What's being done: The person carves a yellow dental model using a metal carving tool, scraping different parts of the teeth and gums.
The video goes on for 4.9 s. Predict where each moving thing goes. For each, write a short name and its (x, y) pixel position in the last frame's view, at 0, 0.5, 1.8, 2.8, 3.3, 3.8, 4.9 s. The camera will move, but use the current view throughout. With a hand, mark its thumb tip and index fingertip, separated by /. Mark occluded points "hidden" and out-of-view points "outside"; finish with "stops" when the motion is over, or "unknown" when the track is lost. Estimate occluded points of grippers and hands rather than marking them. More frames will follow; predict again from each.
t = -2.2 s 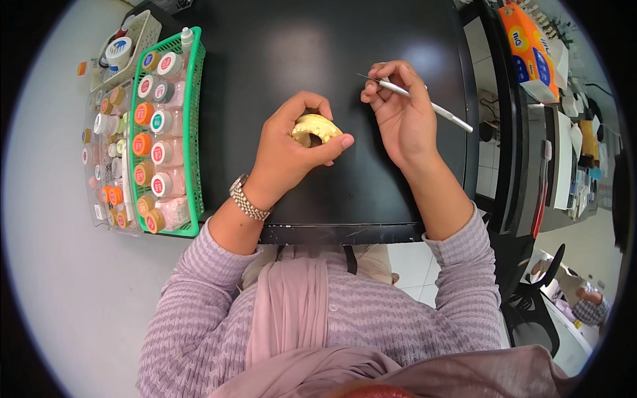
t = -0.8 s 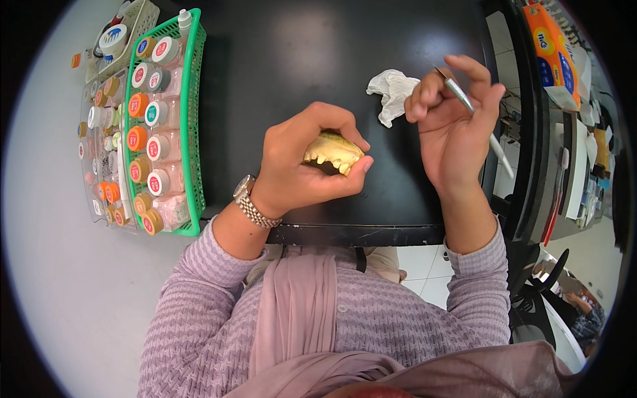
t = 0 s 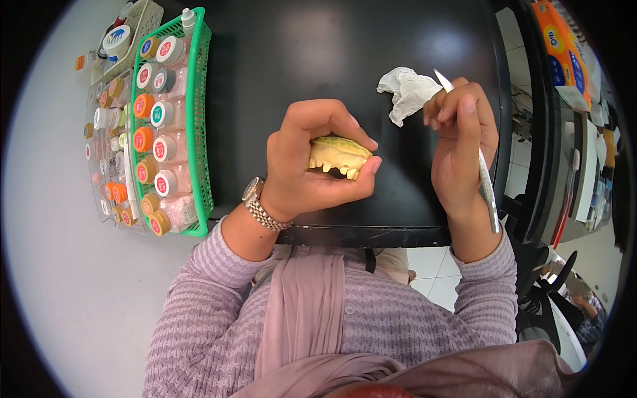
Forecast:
metal carving tool: (477, 151) (486, 141) (467, 140) (429, 218) (429, 216) stops
left hand: (371, 155)/(342, 117) (372, 159)/(340, 119) (374, 164)/(344, 115) (376, 152)/(355, 96) (378, 158)/(356, 101) (380, 159)/(353, 100) (378, 153)/(350, 100)
right hand: (465, 95)/(443, 118) (502, 101)/(456, 78) (419, 135)/(439, 115) (367, 185)/(382, 179) (365, 178)/(388, 182) stops

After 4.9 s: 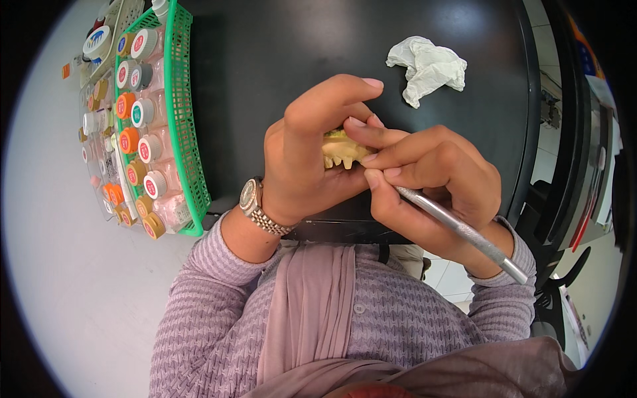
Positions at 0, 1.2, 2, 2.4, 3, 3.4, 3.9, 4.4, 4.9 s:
left hand: (390, 140)/(349, 78) (387, 138)/(338, 81) (386, 134)/(334, 74) (380, 130)/(337, 71) (393, 164)/(349, 78) (386, 146)/(334, 79) (385, 144)/(332, 80) (386, 142)/(336, 76) (389, 142)/(337, 77)
right hand: (375, 174)/(403, 179) (373, 172)/(403, 179) (376, 175)/(406, 175) (374, 181)/(402, 179) (370, 181)/(389, 184) (370, 180)/(394, 178) (373, 180)/(401, 179) stops

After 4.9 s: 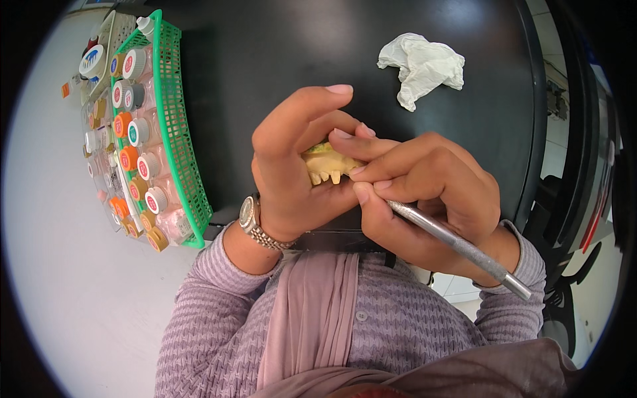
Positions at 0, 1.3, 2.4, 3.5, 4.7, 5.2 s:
yellow dental model: (327, 164) (326, 162) (339, 234) (193, 250) (198, 276) (201, 279)
metal carving tool: (444, 235) (440, 232) (521, 129) (410, 157) (309, 221) (425, 74)
crumpled white tissue: (422, 68) (422, 68) (422, 68) (402, 113) (302, 168) (446, 49)
left hand: (382, 149)/(312, 89) (375, 141)/(314, 85) (401, 222)/(371, 217) (156, 257)/(164, 221) (169, 280)/(173, 253) (174, 282)/(175, 250)
right hand: (365, 187)/(391, 190) (362, 182)/(387, 186) (559, 131)/(502, 53) (409, 127)/(421, 80) (297, 212)/(288, 182) (425, 65)/(425, 39)

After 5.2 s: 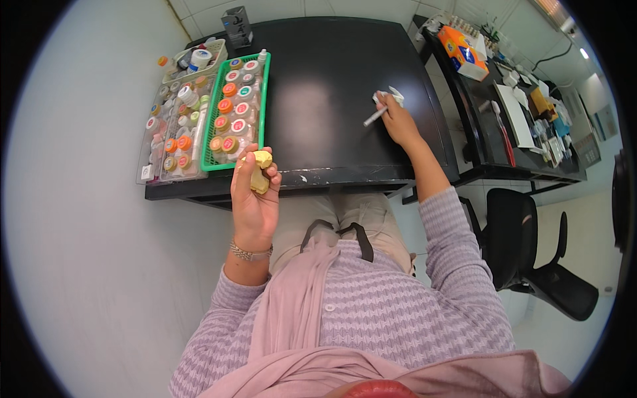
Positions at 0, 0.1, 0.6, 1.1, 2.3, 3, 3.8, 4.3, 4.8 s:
yellow dental model: (260, 171) (258, 173) (256, 176) (295, 143) (369, 86) (367, 81) (368, 92) (363, 92) (363, 102)
metal carving tool: (380, 112) (360, 98) (327, 182) (412, 149) (417, 80) (398, 99) (405, 93) (395, 99) (397, 97)
crumpled white tissue: (388, 99) (369, 86) (319, 145) (423, 124) (371, 63) stops
left hand: (244, 157)/(255, 142) (243, 159)/(253, 145) (246, 162)/(249, 152) (291, 128)/(297, 123) (383, 94)/(376, 80) (384, 81)/(371, 63) (380, 97)/(373, 84) (333, 74)/(371, 86) (350, 86)/(376, 95)
right hand: (380, 106)/(379, 96) (360, 93)/(358, 83) (319, 166)/(313, 151) (413, 137)/(415, 121) (404, 66)/(400, 67) (373, 91)/(376, 83) (384, 93)/(393, 81) (375, 110)/(386, 93) (378, 106)/(389, 92)

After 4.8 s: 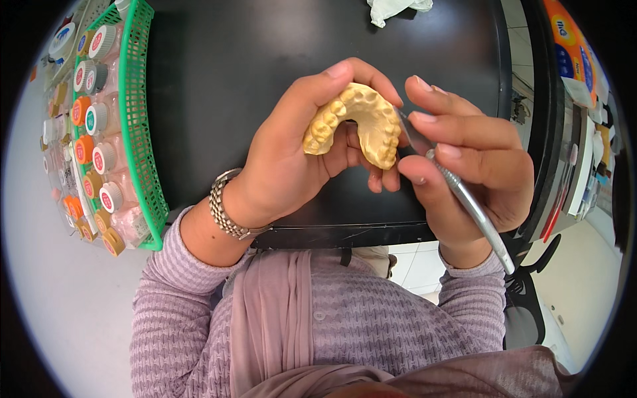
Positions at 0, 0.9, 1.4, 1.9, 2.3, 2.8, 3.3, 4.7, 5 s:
yellow dental model: (355, 116) (348, 136) (340, 131) (339, 130) (340, 132) (336, 129) (338, 128) (359, 131) (356, 135)
metal carving tool: (460, 189) (429, 203) (420, 202) (417, 204) (413, 205) (415, 201) (423, 199) (466, 156) (456, 168)
left hand: (323, 56)/(399, 94) (345, 76)/(397, 143) (327, 76)/(378, 141) (325, 78)/(385, 135) (320, 75)/(388, 131) (310, 74)/(384, 119) (309, 70)/(385, 118) (323, 60)/(415, 138) (307, 63)/(399, 119)
right hand: (393, 171)/(447, 151) (374, 155)/(404, 163) (367, 158)/(388, 158) (365, 161)/(382, 157) (370, 161)/(388, 159) (362, 159)/(385, 155) (369, 153)/(389, 145) (416, 122)/(434, 117) (401, 126)/(431, 132)

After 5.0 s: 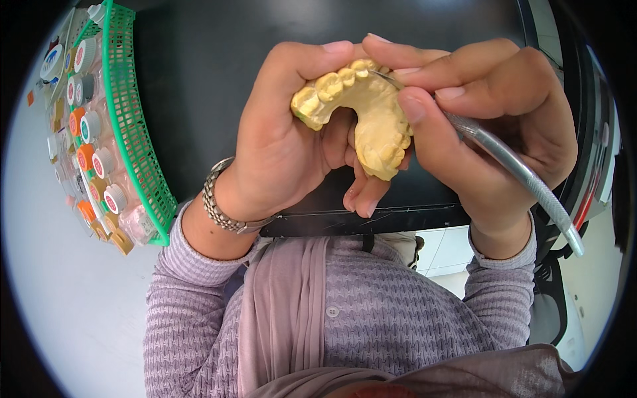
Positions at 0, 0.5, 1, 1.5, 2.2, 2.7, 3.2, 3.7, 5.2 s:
yellow dental model: (361, 105) (358, 105) (352, 103) (356, 101) (351, 98) (373, 142) (357, 124) (353, 123) (350, 110)
metal carving tool: (491, 145) (483, 156) (489, 148) (494, 151) (486, 173) (519, 127) (486, 202) (465, 204) (461, 194)
left hand: (290, 28)/(414, 83) (309, 37)/(397, 94) (302, 42)/(405, 72) (307, 43)/(406, 71) (312, 45)/(408, 77) (321, 63)/(428, 154) (275, 67)/(396, 110) (277, 70)/(399, 98) (299, 57)/(416, 77)
right hand: (416, 91)/(456, 97) (400, 97)/(443, 104) (401, 49)/(448, 101) (408, 85)/(444, 111) (420, 79)/(448, 90) (465, 88)/(494, 92) (398, 144)/(440, 144) (386, 152)/(428, 155) (390, 129)/(420, 137)

